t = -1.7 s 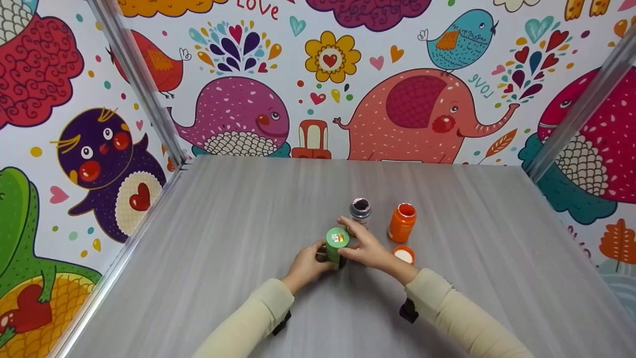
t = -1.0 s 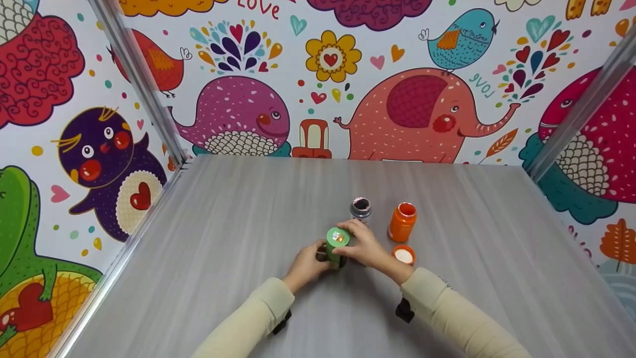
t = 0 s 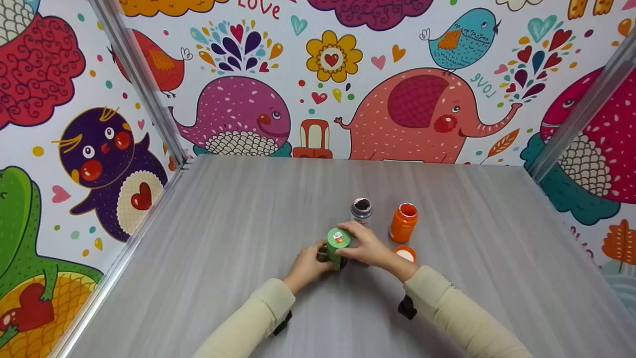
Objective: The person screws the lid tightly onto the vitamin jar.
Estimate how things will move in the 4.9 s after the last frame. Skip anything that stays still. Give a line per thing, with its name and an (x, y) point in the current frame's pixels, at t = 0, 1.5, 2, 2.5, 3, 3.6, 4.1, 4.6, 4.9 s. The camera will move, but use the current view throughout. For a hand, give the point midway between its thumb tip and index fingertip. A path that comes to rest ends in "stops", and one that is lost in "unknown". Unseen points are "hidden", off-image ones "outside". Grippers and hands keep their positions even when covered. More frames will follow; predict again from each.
green vitamin jar: (335, 257) (336, 259) (338, 250) (332, 238) (321, 226) (317, 220) stops
green lid with sticker: (338, 238) (338, 238) (338, 233) (332, 221) (321, 210) (317, 204) stops
left hand: (336, 257) (337, 258) (335, 254) (330, 243) (319, 230) (315, 226) (314, 239) (343, 240) (351, 221)
right hand: (335, 243) (335, 245) (351, 250) (359, 256) (360, 257) (360, 258) (361, 260) (363, 263) (367, 265)

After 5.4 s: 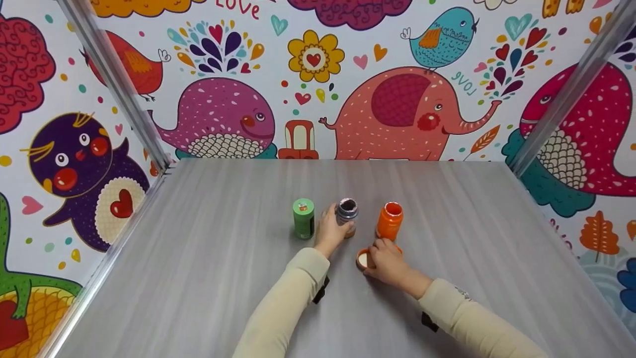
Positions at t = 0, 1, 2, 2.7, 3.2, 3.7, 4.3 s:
gray vitamin jar: (346, 216) (347, 215) (343, 230) (343, 244) stops
gray lid with orange inside: (364, 261) (370, 259) (369, 260) (369, 249) (369, 238) (365, 233) (350, 229)
left hand: (344, 217) (347, 218) (345, 233) (345, 247) (343, 250) stops
right hand: (368, 267) (372, 267) (372, 268) (369, 256) (368, 244) (363, 237) (345, 235)

